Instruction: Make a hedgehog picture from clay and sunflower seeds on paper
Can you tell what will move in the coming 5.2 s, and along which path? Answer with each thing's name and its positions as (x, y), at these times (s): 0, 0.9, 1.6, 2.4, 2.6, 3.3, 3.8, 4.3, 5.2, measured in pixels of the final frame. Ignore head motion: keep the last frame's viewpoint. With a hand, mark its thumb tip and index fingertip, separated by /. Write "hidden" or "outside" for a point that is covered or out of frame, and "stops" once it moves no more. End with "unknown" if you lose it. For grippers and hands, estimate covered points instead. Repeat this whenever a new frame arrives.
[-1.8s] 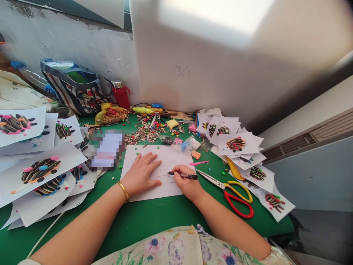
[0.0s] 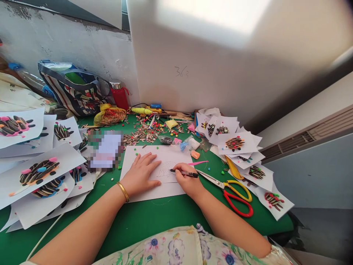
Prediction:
right hand: (177, 171)/(172, 171) (179, 168)/(175, 168) (180, 167)/(175, 166) (182, 165)/(178, 165) (182, 165)/(178, 164) (175, 177)/(170, 176) (176, 174)/(172, 174) (178, 172)/(174, 173) (179, 171)/(175, 171)

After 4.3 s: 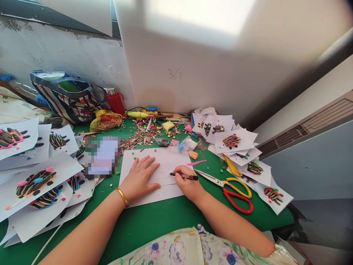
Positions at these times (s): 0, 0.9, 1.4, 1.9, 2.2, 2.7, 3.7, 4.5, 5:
black pen: (184, 176) (185, 175) (185, 174) (186, 172) (188, 171) (189, 170) (184, 178) (187, 175) (187, 172)
right hand: (177, 174)/(172, 175) (178, 173)/(174, 173) (179, 171)/(174, 172) (179, 170)/(175, 170) (181, 169)/(176, 168) (182, 168)/(178, 167) (177, 176)/(173, 176) (180, 173)/(175, 174) (180, 170)/(176, 170)

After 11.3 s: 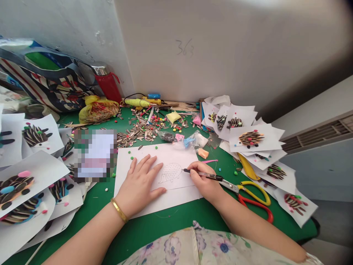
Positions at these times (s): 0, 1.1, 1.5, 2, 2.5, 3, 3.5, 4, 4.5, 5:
black pen: (202, 174) (198, 182) (198, 180) (199, 179) (200, 177) (202, 176) (203, 176) (203, 177) (201, 178) (199, 180)
right hand: (192, 171)/(188, 171) (188, 179)/(184, 178) (188, 177)/(183, 177) (189, 175)/(185, 175) (190, 174)/(186, 173) (191, 172)/(187, 171) (192, 173)/(188, 174) (192, 174)/(188, 175) (191, 175)/(187, 175) (189, 176)/(185, 176)

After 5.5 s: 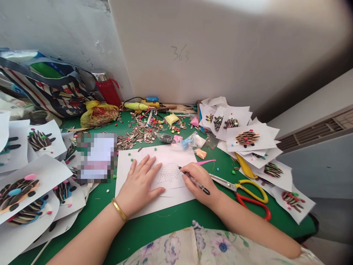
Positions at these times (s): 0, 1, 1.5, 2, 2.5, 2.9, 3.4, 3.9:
small bag of white clay: (199, 141) (197, 140) (179, 152) (168, 181) (171, 180) (174, 178) (167, 182) (166, 187)
left hand: (162, 187)/(162, 165) (165, 187)/(160, 165) (161, 178)/(161, 166) (162, 174)/(162, 170) (162, 179)/(160, 178) (165, 183)/(169, 178) (164, 182)/(164, 181) (166, 184)/(169, 182)
right hand: (185, 176)/(180, 173) (201, 141)/(201, 140) (187, 155)/(186, 149) (165, 183)/(162, 170) (172, 181)/(169, 169) (173, 179)/(173, 173) (172, 184)/(168, 179) (171, 185)/(164, 182)

